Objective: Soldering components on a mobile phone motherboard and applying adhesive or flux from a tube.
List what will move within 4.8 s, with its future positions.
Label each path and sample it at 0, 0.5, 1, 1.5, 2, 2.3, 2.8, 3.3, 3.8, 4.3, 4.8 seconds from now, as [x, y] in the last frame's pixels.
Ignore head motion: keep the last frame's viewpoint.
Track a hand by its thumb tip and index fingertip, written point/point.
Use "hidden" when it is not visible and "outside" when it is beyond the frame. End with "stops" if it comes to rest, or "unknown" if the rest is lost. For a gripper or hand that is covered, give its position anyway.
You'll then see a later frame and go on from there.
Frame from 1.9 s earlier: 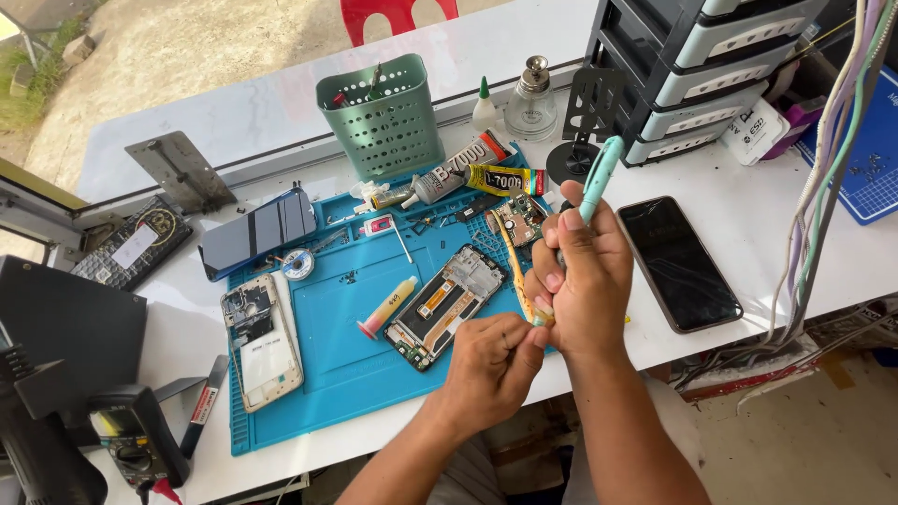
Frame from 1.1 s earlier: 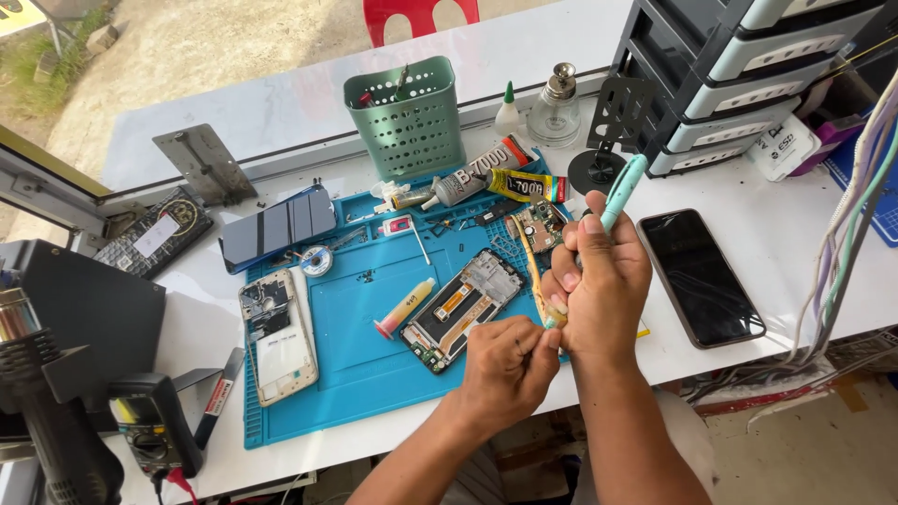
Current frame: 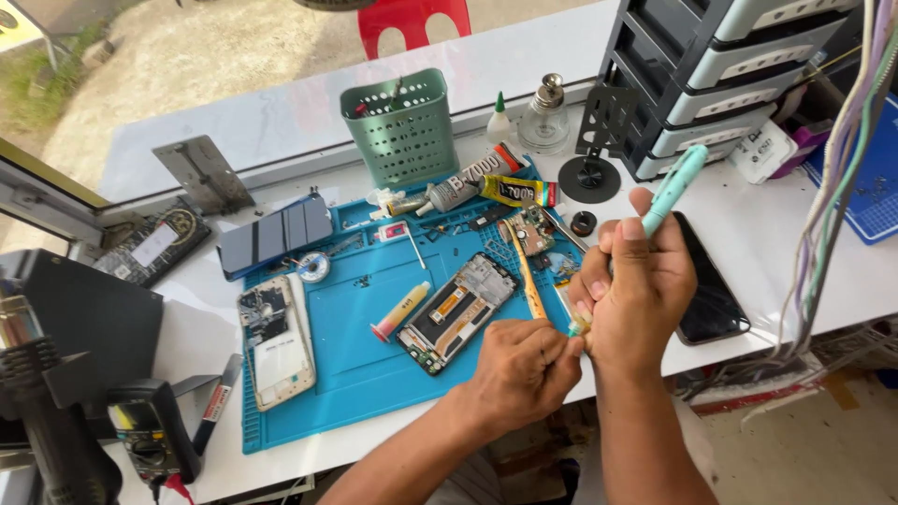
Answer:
flux syringe with mint pen plunger: [636, 241] [640, 245] [616, 247] [648, 242] [621, 253] [603, 258] [620, 254] [626, 248] [660, 251] stops
green syringe nozzle tip: [574, 331] [577, 335] [564, 342] [579, 351] [590, 344] [609, 334] [597, 320] [584, 325] [575, 336] stops
left hand: [579, 340]/[547, 366] [581, 347]/[547, 369] [568, 356]/[540, 367] [592, 375]/[555, 377] [621, 379]/[579, 352] [640, 355]/[591, 351] [625, 328]/[576, 334] [594, 339]/[561, 357] [576, 346]/[564, 370] [576, 341]/[566, 367] [585, 351]/[552, 369]
right hand: [630, 219]/[627, 192] [632, 223]/[630, 197] [614, 225]/[598, 202] [650, 231]/[634, 193] [633, 220]/[606, 197] [614, 219]/[581, 205] [635, 218]/[609, 206] [641, 221]/[620, 201] [661, 235]/[654, 207] [654, 233]/[649, 204] [650, 232]/[643, 204]

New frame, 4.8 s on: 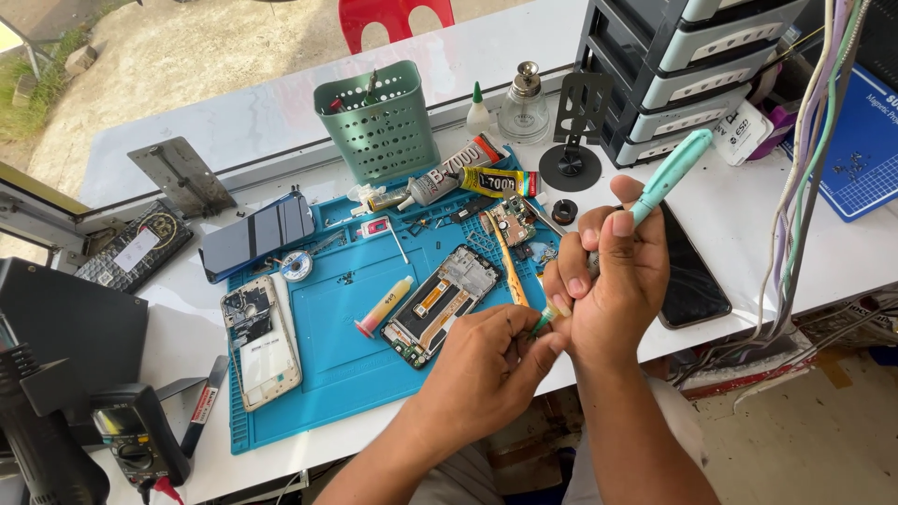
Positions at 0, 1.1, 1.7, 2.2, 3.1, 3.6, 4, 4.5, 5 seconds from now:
flux syringe with mint pen plunger: [623, 231] [624, 221] [635, 218] [614, 230] [611, 222] [585, 231] [607, 215] [581, 224] [604, 219]
green syringe nozzle tip: [542, 321] [571, 321] [571, 315] [571, 323] [545, 316] [549, 326] [547, 310] [543, 314] [537, 300]
left hand: [557, 337]/[526, 356] [573, 332]/[541, 364] [576, 326]/[542, 362] [577, 335]/[543, 354] [549, 331]/[520, 355] [549, 348]/[529, 359] [550, 328]/[526, 352] [544, 332]/[520, 346] [543, 312]/[535, 314]
right hand: [615, 215]/[608, 187] [627, 203]/[611, 166] [636, 198]/[629, 166] [619, 201]/[593, 177] [611, 205]/[606, 172] [581, 210]/[562, 189] [602, 199]/[600, 166] [588, 199]/[566, 181] [603, 196]/[602, 173]

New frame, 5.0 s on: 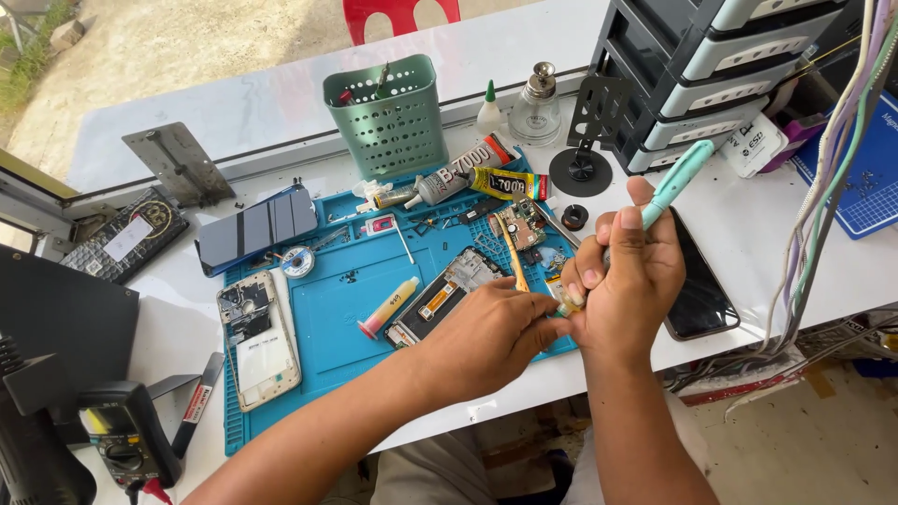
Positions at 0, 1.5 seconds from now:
flux syringe with mint pen plunger: [633, 230] [665, 232]
green syringe nozzle tip: [558, 310] [535, 353]
left hand: [565, 323]/[554, 324] [545, 376]/[541, 351]
right hand: [634, 207]/[632, 182] [690, 232]/[662, 191]

